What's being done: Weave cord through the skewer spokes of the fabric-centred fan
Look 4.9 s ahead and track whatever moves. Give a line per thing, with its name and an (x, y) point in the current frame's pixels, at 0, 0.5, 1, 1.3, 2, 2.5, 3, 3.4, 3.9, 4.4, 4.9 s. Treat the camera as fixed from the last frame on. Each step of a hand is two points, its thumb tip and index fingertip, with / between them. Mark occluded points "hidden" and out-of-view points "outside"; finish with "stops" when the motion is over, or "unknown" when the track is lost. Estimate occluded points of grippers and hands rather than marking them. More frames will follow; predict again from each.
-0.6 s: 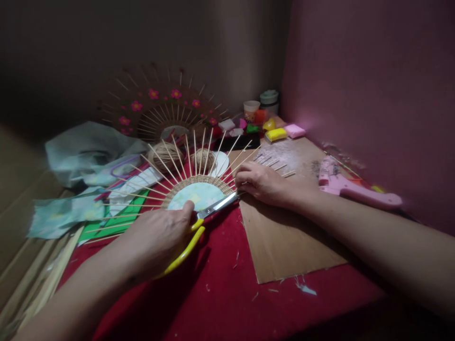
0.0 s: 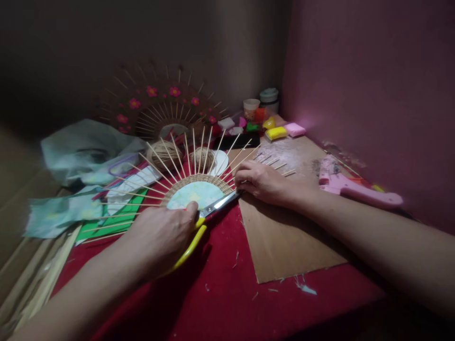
scissors with yellow and red handles: (198, 220) (201, 224) (97, 233) (28, 239) (73, 209) (84, 214) (70, 220) stops
pink hot glue gun: (348, 187) (348, 187) (348, 187) (348, 187) (348, 187) (348, 187) (348, 187) (348, 187) (336, 182) stops
right hand: (238, 184)/(239, 189) (239, 184)/(240, 189) (246, 174)/(241, 179) (248, 198)/(250, 204) (241, 198)/(239, 205) (238, 195)/(237, 202) (237, 196)/(238, 202) (235, 192)/(229, 185) (345, 175)/(331, 163) (354, 194)/(340, 172) (352, 193)/(344, 169)

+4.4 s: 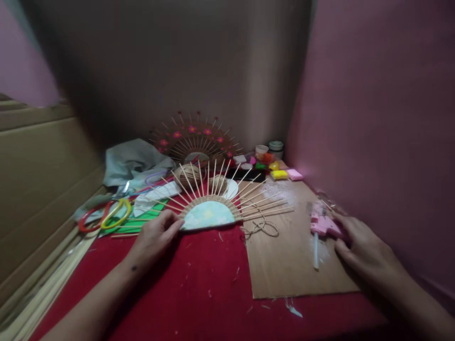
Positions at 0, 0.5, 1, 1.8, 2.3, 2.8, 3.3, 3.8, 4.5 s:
skewer fan with pale blue fabric centre: (207, 206) (207, 206) (207, 206) (205, 205) (205, 205) (206, 206) (207, 206) (208, 207) (206, 187)
pink hot glue gun: (324, 224) (326, 223) (359, 211) (342, 218) (345, 216) (329, 216) (324, 225) stops
left hand: (185, 220)/(179, 226) (179, 217)/(174, 226) (179, 218)/(173, 226) (180, 221)/(173, 224) (180, 220)/(174, 225) (179, 220)/(173, 224) (177, 218)/(172, 225) (172, 221)/(169, 231) (172, 218)/(169, 222)
right hand: (339, 235)/(328, 215) (337, 234)/(330, 213) (349, 235)/(345, 229) (345, 252)/(334, 220) (338, 251)/(339, 225) (345, 239)/(330, 205) (324, 247)/(313, 222) (223, 232)/(223, 231) (213, 194)/(219, 195)

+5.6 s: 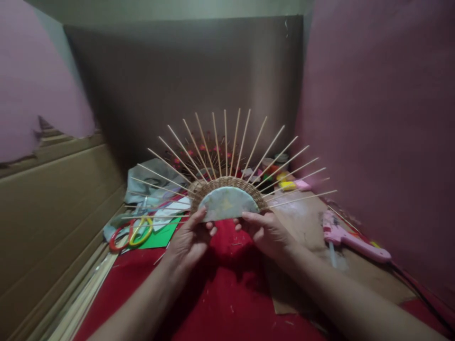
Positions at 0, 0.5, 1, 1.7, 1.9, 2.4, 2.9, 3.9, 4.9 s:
skewer fan with pale blue fabric centre: (227, 191) (211, 190) (214, 191) (213, 193) (211, 194) (213, 195) (215, 199) (224, 200) (220, 199)
right hand: (243, 215)/(242, 210) (252, 204)/(253, 204) (251, 206)/(251, 205) (251, 203)/(253, 206) (249, 205)/(251, 206) (248, 207)/(250, 207) (243, 212)/(238, 213) (245, 211)/(239, 212) (370, 253)/(348, 234)

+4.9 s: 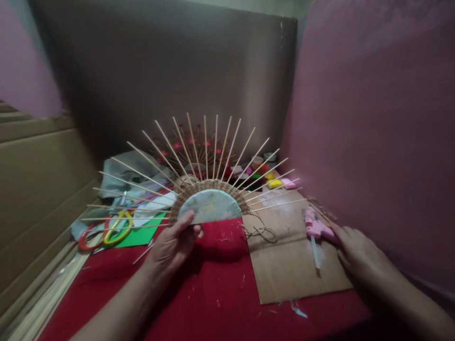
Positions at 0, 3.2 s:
pink hot glue gun: (320, 228) (355, 222)
right hand: (342, 245)/(325, 229) (363, 243)/(344, 241)

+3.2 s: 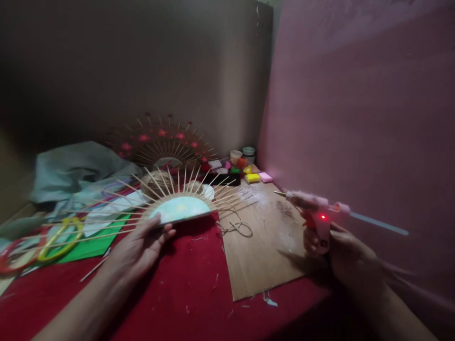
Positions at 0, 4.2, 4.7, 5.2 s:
skewer fan with pale blue fabric centre: (179, 201) (191, 206) stops
pink hot glue gun: (320, 212) (296, 222) stops
short length of jute cord: (237, 228) hidden hidden (223, 222)
right hand: (326, 231)/(311, 230) (224, 216)/(216, 215) (221, 232)/(220, 230) (222, 218)/(220, 224)

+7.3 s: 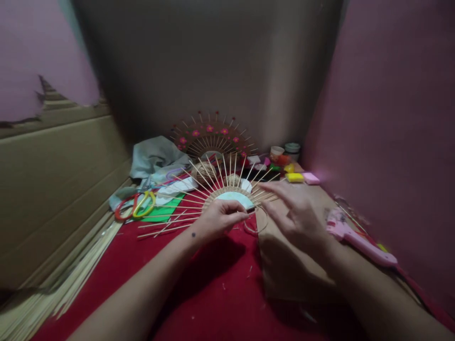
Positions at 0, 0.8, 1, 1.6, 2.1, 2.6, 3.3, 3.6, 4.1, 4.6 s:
skewer fan with pale blue fabric centre: (231, 194) (231, 194) (231, 194) (228, 198) (230, 192) (241, 176) (244, 174) (242, 176) stops
short length of jute cord: (256, 224) (264, 208) (259, 208) hidden hidden hidden hidden hidden hidden hidden
left hand: (248, 216)/(245, 223) (245, 225)/(243, 231) (242, 222)/(238, 229) (193, 202)/(196, 204) (196, 200)/(199, 203) (195, 189)/(200, 190) (216, 205)/(213, 209) (219, 205)/(217, 204) (215, 206)/(207, 209) (218, 207)/(215, 209)
right hand: (262, 203)/(256, 191) (245, 225)/(233, 214) (241, 224)/(239, 228) (245, 213)/(246, 210) (242, 202)/(245, 204) (248, 195)/(252, 200) (250, 196)/(255, 203) stops

